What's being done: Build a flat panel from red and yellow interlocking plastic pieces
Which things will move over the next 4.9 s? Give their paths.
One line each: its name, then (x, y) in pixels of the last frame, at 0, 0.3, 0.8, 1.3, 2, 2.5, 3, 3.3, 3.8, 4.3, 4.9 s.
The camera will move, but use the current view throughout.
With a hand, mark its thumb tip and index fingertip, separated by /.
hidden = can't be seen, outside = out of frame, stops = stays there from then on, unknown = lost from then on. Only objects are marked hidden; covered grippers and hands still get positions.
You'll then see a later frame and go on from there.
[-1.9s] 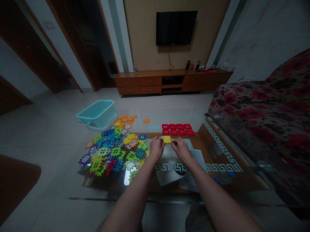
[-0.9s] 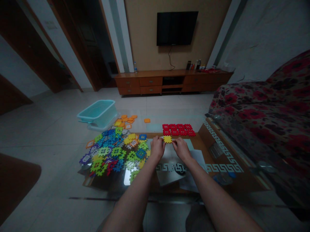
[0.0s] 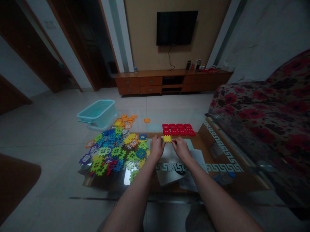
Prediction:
yellow interlocking plastic piece: (128, 140) (128, 140) (128, 140) (128, 140) (128, 140) (128, 140) (129, 140) (129, 141) (129, 141) (128, 140) (143, 142)
left hand: (164, 143)/(163, 141) (164, 143)/(164, 141) (164, 143)/(164, 140) (164, 143)/(163, 141) (164, 143)/(163, 140) (160, 145)/(162, 139) (136, 148)/(136, 142) (126, 145)/(128, 137) (129, 148)/(131, 143) (124, 141)/(128, 141) (138, 148)/(139, 147)
right hand: (173, 142)/(171, 142) (173, 142)/(171, 142) (173, 142)/(171, 142) (173, 142)/(171, 142) (173, 142)/(172, 142) (177, 144)/(174, 142) (173, 147)/(170, 147) (165, 150)/(162, 149) (166, 151)/(162, 151) (167, 152)/(163, 151) (160, 152)/(158, 148)

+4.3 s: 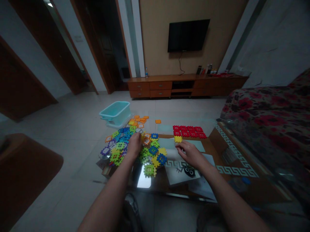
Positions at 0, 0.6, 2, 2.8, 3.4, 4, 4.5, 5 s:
yellow interlocking plastic piece: (142, 137) (157, 139) (177, 144) (171, 152) (169, 153) (169, 155) stops
left hand: (140, 137)/(143, 138) (154, 142)/(154, 143) (164, 150)/(161, 147) (172, 160)/(169, 146) (169, 159)/(170, 147) (169, 162)/(172, 151) stops
right hand: (179, 149)/(175, 149) (173, 148)/(171, 145) (179, 144)/(181, 143) (173, 150)/(174, 147) (171, 149)/(170, 148) (169, 157)/(167, 155) stops

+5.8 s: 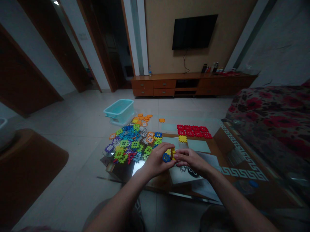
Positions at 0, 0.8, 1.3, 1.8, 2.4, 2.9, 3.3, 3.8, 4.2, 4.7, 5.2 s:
yellow interlocking plastic piece: (173, 154) (170, 143) (171, 144) (172, 144) (176, 142) (174, 144) (174, 144) (173, 144) (173, 145) (182, 140) (196, 143)
left hand: (175, 161)/(176, 148) (170, 146)/(167, 138) (169, 145)/(167, 138) (169, 145)/(167, 139) (166, 147)/(165, 147) (168, 148)/(168, 148) (168, 148)/(168, 149) (167, 149)/(168, 150) (167, 148)/(168, 149) (176, 144)/(177, 146) (191, 147)/(193, 149)
right hand: (174, 155)/(173, 157) (176, 149)/(175, 148) (176, 148)/(176, 148) (177, 148)/(177, 148) (182, 145)/(182, 146) (180, 148)/(179, 148) (180, 148)/(179, 148) (180, 148)/(179, 148) (180, 148)/(179, 148) (188, 147)/(189, 145) (200, 147)/(200, 148)

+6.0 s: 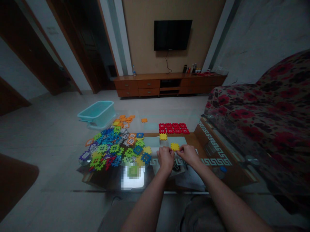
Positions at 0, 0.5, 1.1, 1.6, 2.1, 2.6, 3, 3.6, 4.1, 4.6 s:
left hand: (171, 152)/(172, 152) (171, 152)/(170, 147) (173, 152)/(171, 149) (173, 152)/(171, 148) (173, 152)/(171, 148) (174, 151)/(172, 148) (173, 149)/(171, 145) (169, 145)/(170, 145) stops

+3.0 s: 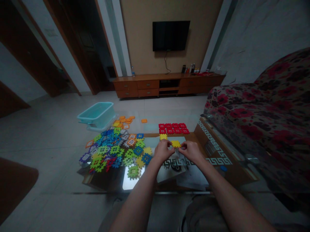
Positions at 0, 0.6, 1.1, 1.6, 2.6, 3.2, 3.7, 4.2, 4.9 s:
left hand: (173, 149)/(171, 145) (169, 145)/(170, 145) (170, 144)/(171, 146) (171, 144)/(171, 146) (170, 142)/(171, 143) (171, 142)/(172, 143) (174, 141)/(172, 141) (171, 139)/(170, 143) (171, 148)/(172, 149)
right hand: (180, 148)/(180, 148) (178, 148)/(178, 148) (178, 148)/(178, 148) (177, 148)/(178, 148) (176, 145)/(176, 147) (178, 144)/(178, 146) (179, 141)/(179, 143) (177, 144)/(176, 145) (175, 151)/(170, 142)

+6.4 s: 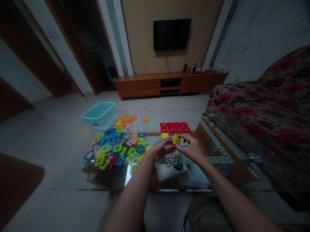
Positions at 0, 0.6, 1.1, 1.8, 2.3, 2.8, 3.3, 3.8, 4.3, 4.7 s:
left hand: (174, 139)/(175, 141) (174, 141)/(174, 143) (170, 139)/(173, 142) (168, 137)/(174, 141) (169, 138)/(174, 141) (170, 138)/(174, 140) (169, 138)/(174, 140) (169, 137)/(175, 139) (169, 137)/(176, 139) (161, 136)/(168, 143)

